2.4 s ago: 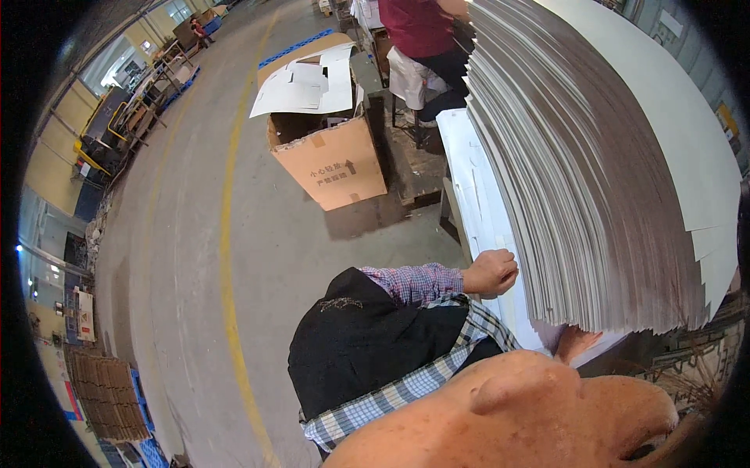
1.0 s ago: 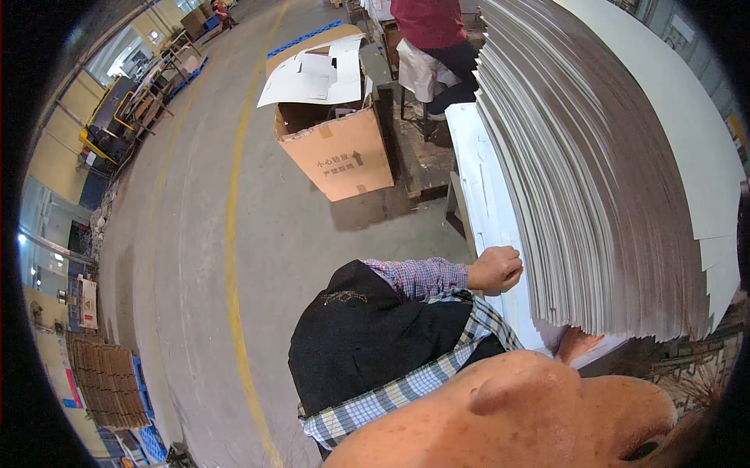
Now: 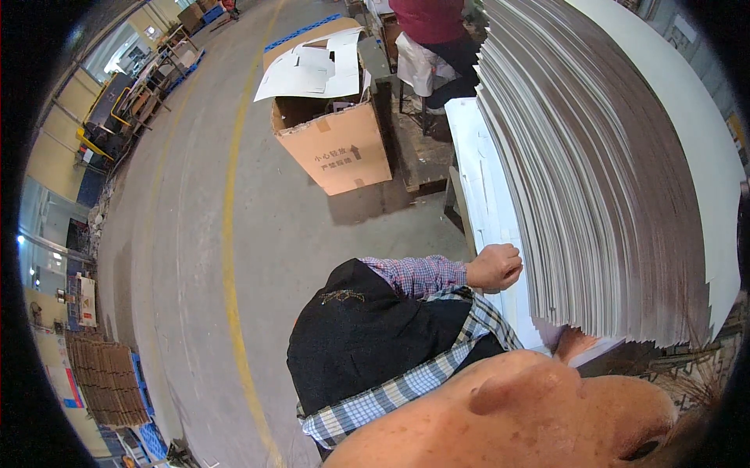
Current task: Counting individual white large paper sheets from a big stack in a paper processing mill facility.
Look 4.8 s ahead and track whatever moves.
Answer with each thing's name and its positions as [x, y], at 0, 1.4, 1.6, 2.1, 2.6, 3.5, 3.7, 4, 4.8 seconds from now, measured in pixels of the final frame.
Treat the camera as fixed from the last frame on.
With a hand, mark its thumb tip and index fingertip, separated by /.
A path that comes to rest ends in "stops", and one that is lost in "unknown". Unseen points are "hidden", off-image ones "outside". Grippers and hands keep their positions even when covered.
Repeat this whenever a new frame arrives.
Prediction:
large white paper sheets: [688, 117] [688, 117] [688, 117] [688, 117] [688, 117] [688, 117] [688, 117] [688, 117] [713, 163]
left hand: [518, 270]/[509, 268] [519, 270]/[510, 268] [519, 270]/[510, 268] [518, 270]/[509, 269] [519, 270]/[509, 269] [519, 271]/[509, 270] [519, 267]/[502, 263] [588, 234]/[590, 230] [698, 263]/[712, 281]

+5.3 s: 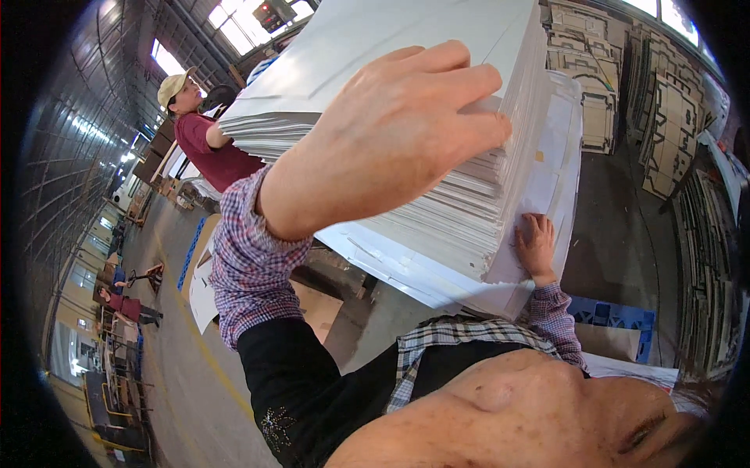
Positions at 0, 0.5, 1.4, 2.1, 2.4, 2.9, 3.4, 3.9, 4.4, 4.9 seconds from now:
large white paper sheets: [393, 33] [372, 47] [380, 53] [384, 53] [374, 60] [361, 53] [387, 48] [381, 53] [372, 58] [365, 61]
left hand: [468, 138]/[499, 122] [462, 120]/[489, 90] [421, 129]/[427, 114] [399, 138]/[385, 132] [442, 157]/[423, 152] [466, 97]/[458, 91] [470, 125]/[453, 111] [462, 120]/[447, 99] [426, 115]/[410, 98] [417, 129]/[397, 120]

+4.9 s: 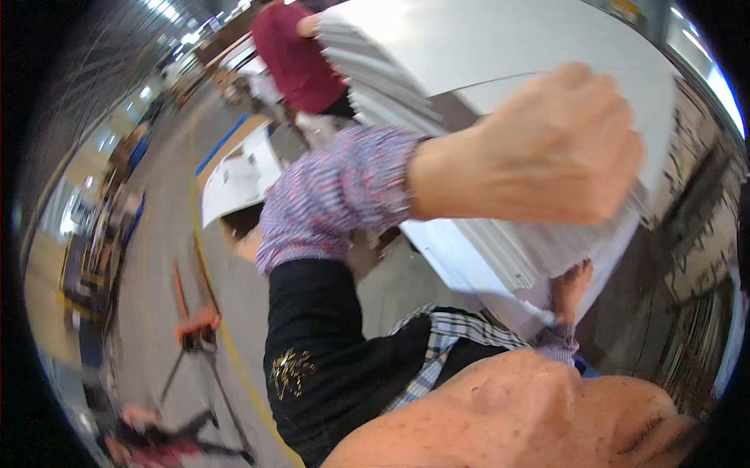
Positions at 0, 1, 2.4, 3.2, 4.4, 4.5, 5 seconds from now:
large white paper sheets: [516, 41] [592, 66] [625, 78] [603, 72] [612, 75] [611, 74] [612, 81]
left hand: [599, 171]/[591, 152] [566, 152]/[598, 145] [628, 193]/[659, 201] [619, 172]/[629, 168] [625, 160]/[649, 167] [622, 159]/[644, 166] [577, 168]/[609, 148]

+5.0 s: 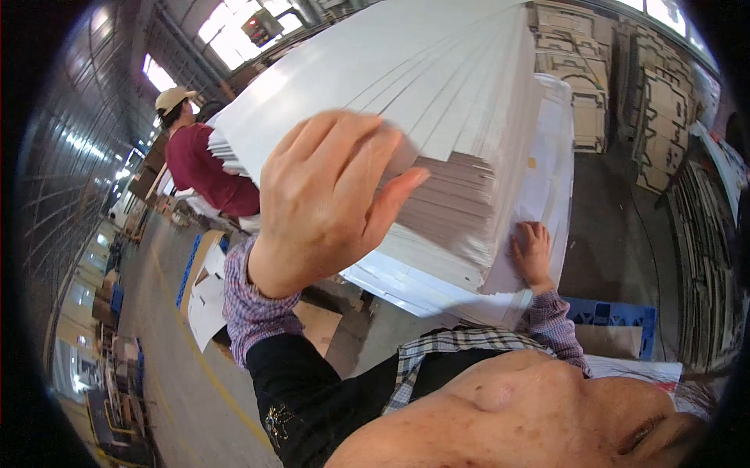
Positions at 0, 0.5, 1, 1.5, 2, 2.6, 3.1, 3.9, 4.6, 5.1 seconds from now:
large white paper sheets: [375, 70] [460, 37] [459, 34] [407, 70] [358, 81] [355, 83] [350, 79] [363, 82] [364, 74] [370, 76]
left hand: [396, 167]/[404, 130] [420, 162]/[393, 111] [419, 152]/[381, 116] [452, 177]/[415, 143] [352, 182]/[343, 150] [329, 163]/[314, 154] [407, 179]/[415, 142] [408, 167]/[401, 141] [367, 161]/[367, 140] [400, 154]/[408, 142]

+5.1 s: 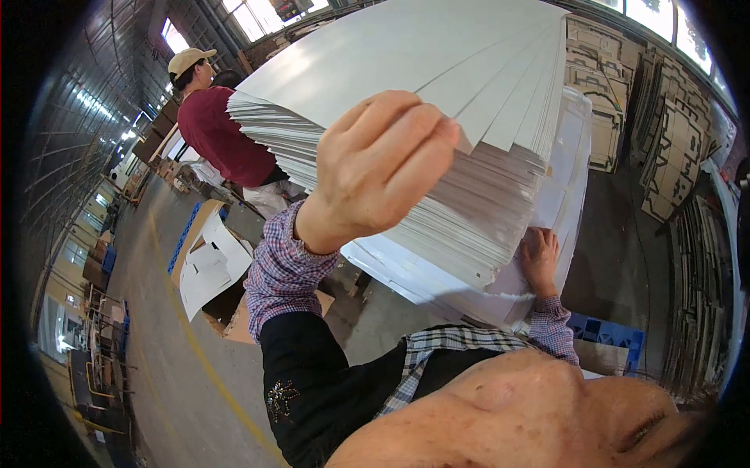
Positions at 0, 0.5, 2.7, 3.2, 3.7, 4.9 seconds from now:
large white paper sheets: [404, 61] [416, 54] [292, 58] [292, 58] [292, 58] [416, 59]
left hand: [437, 137]/[452, 125] [484, 161]/[482, 144] [409, 354]/[407, 352] [413, 355]/[407, 359] [416, 342]/[412, 351] [461, 146]/[485, 123]

